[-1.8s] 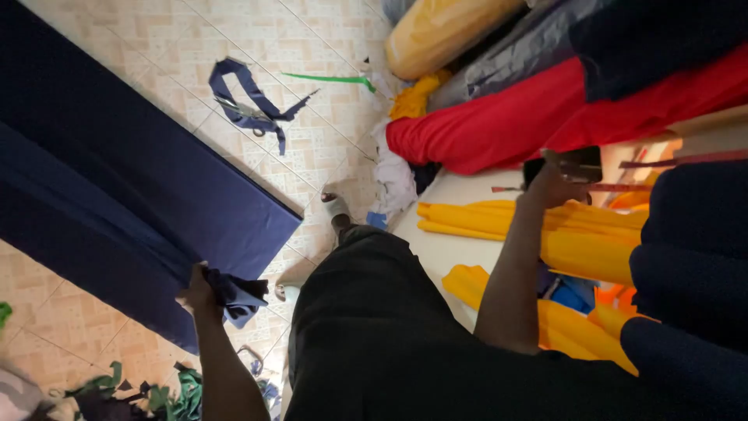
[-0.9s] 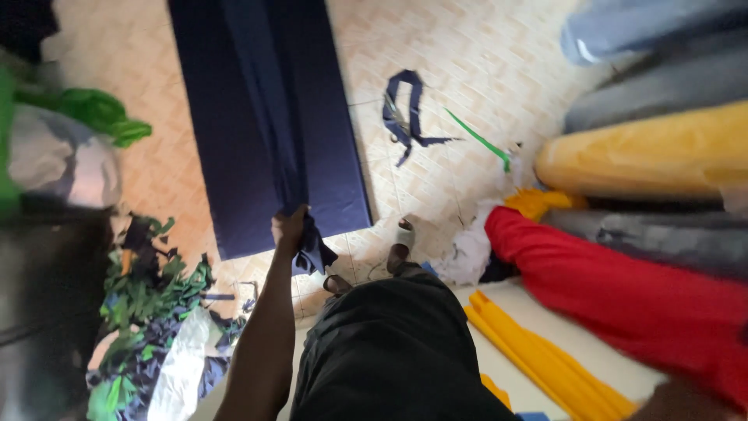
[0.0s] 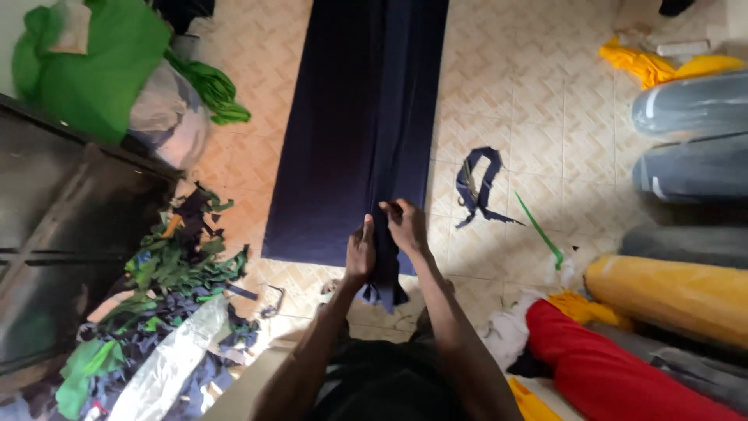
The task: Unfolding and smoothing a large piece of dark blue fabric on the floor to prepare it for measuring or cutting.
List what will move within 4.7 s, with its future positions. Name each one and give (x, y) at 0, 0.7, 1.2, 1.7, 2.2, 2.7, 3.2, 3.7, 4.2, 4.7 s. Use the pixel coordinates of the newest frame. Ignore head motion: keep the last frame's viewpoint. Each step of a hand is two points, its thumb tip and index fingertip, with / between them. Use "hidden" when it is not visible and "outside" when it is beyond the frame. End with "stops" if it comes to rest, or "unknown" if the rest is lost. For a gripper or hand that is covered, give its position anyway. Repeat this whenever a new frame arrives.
dark blue fabric sheet: (394, 129) (359, 96) (357, 125) (367, 156) (362, 155) (371, 142) (379, 145) (409, 138) (401, 136) (382, 121)
left hand: (366, 212)/(379, 232) (229, 193)/(233, 199) (276, 199)/(263, 195) (306, 286)/(296, 274) (303, 256)/(302, 254) (271, 225)/(282, 227) (285, 220)/(267, 225) (321, 217)/(309, 218) (295, 209)/(291, 230) (343, 240)/(322, 234)
right hand: (383, 203)/(391, 207) (437, 196)/(488, 184) (402, 259)/(422, 256) (405, 268)/(416, 274) (419, 266)/(422, 274) (490, 239)/(479, 234) (497, 244)/(502, 233) (515, 232)/(509, 234) (525, 254)/(528, 253) (434, 254)/(438, 257)

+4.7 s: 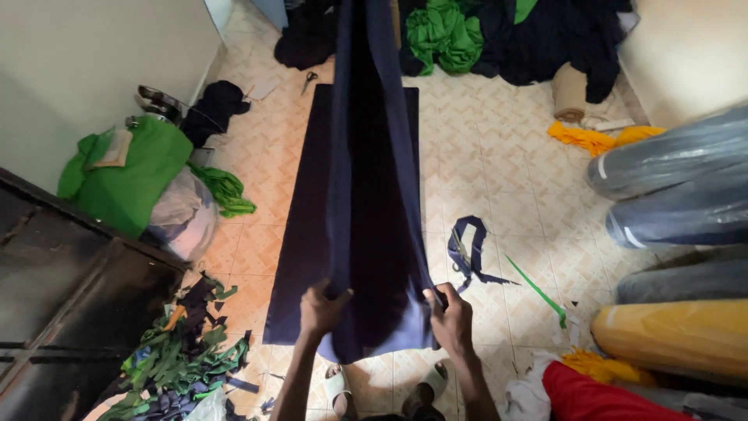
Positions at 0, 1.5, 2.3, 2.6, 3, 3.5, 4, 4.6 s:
dark blue fabric sheet: (374, 187) (376, 201) (383, 206) (386, 206) (385, 215) (384, 218) (383, 219) (384, 225)
left hand: (348, 292)/(329, 289) (369, 296)/(352, 291) (336, 280)/(324, 280) (389, 299)/(383, 303) (388, 302)/(387, 314) (393, 307)/(387, 310) (376, 307)/(371, 315) (370, 304)/(365, 312)
right hand: (430, 291)/(435, 296) (391, 316)/(400, 318) (452, 297)/(455, 297) (393, 312)/(394, 309) (389, 321)/(391, 316) (381, 324)/(387, 326) (381, 326)/(383, 322) (407, 312)/(409, 310)

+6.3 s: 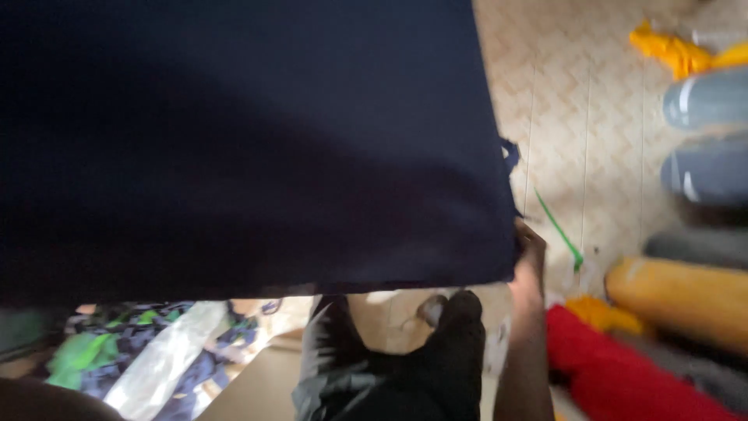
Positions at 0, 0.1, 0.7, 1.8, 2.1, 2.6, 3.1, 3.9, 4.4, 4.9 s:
dark blue fabric sheet: (269, 146) (280, 148) (359, 181) (347, 205) (345, 216) (342, 224) stops
right hand: (508, 222)/(502, 226) (515, 218)/(509, 224) (448, 218)/(448, 229) (429, 242)/(430, 247) (425, 255)/(428, 257) (420, 262)/(424, 265) (427, 268)/(429, 267) (419, 267)/(423, 268) (424, 264)/(425, 265) (418, 253)/(423, 256)

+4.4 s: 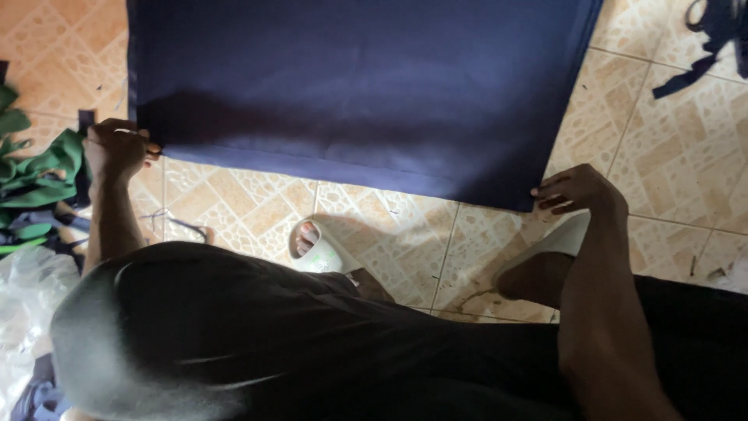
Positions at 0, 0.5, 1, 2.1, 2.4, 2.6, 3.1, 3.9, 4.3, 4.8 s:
dark blue fabric sheet: (348, 88) (342, 77) (340, 73) (339, 86) (346, 91) (339, 88) (338, 94) (337, 99) (351, 86) (352, 79)
left hand: (137, 137)/(142, 130) (142, 121)/(148, 122) (141, 124)/(147, 123) (125, 127)/(140, 130) (132, 128)/(143, 131) (138, 133)/(140, 138) (141, 159)/(147, 162) (137, 161)/(136, 172) (153, 165)/(137, 168) (145, 161)/(146, 155)
right hand: (536, 193)/(537, 194) (530, 167)/(543, 174) (537, 155)/(543, 160) (540, 182)/(546, 177) (540, 181)/(548, 179) (538, 184)/(546, 180) (530, 197)/(538, 194) (529, 202)/(539, 196) (535, 199)/(548, 195) (544, 162)/(556, 175)

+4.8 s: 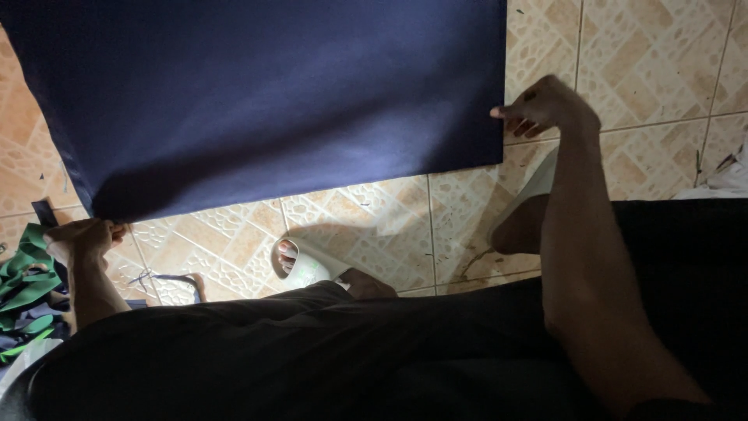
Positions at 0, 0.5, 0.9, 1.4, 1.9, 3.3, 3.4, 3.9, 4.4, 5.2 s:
dark blue fabric sheet: (275, 94) (290, 98) (290, 98) outside (320, 29) outside outside outside outside hidden
left hand: (117, 233)/(115, 227) (101, 229)/(99, 229) (111, 67)/(113, 73) (461, 29)/(470, 10) (490, 115)/(496, 52) (506, 131)/(510, 65) (505, 132)/(510, 66) (515, 113)/(514, 58) (517, 111)/(513, 54) (507, 114)/(511, 61)
right hand: (492, 116)/(510, 125) (382, 70)/(400, 69) (358, 94)/(369, 94) (494, 15)/(487, 12) (516, 90)/(511, 88) outside outside outside outside unknown

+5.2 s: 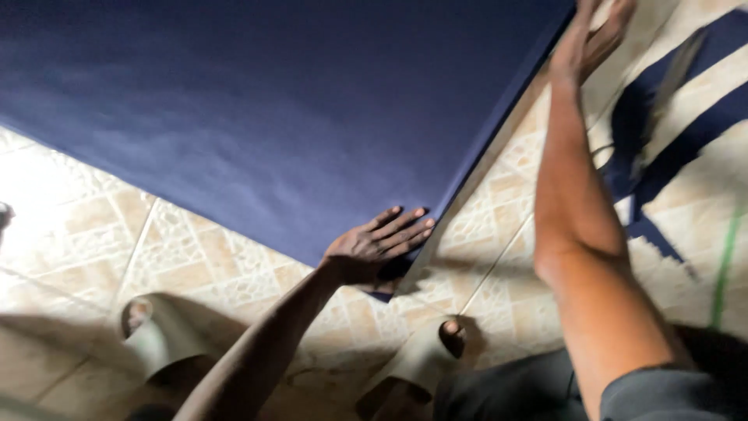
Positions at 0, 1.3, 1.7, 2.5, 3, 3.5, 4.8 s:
dark blue fabric sheet: hidden (279, 152) (274, 149) (275, 142) (284, 142) (313, 124) (284, 115)
left hand: (403, 270)/(430, 230) (383, 297)/(384, 284) (386, 299)/(385, 287) (400, 296)/(393, 293) (397, 276)/(405, 240) (390, 277)/(400, 239) (122, 138)/(61, 116)

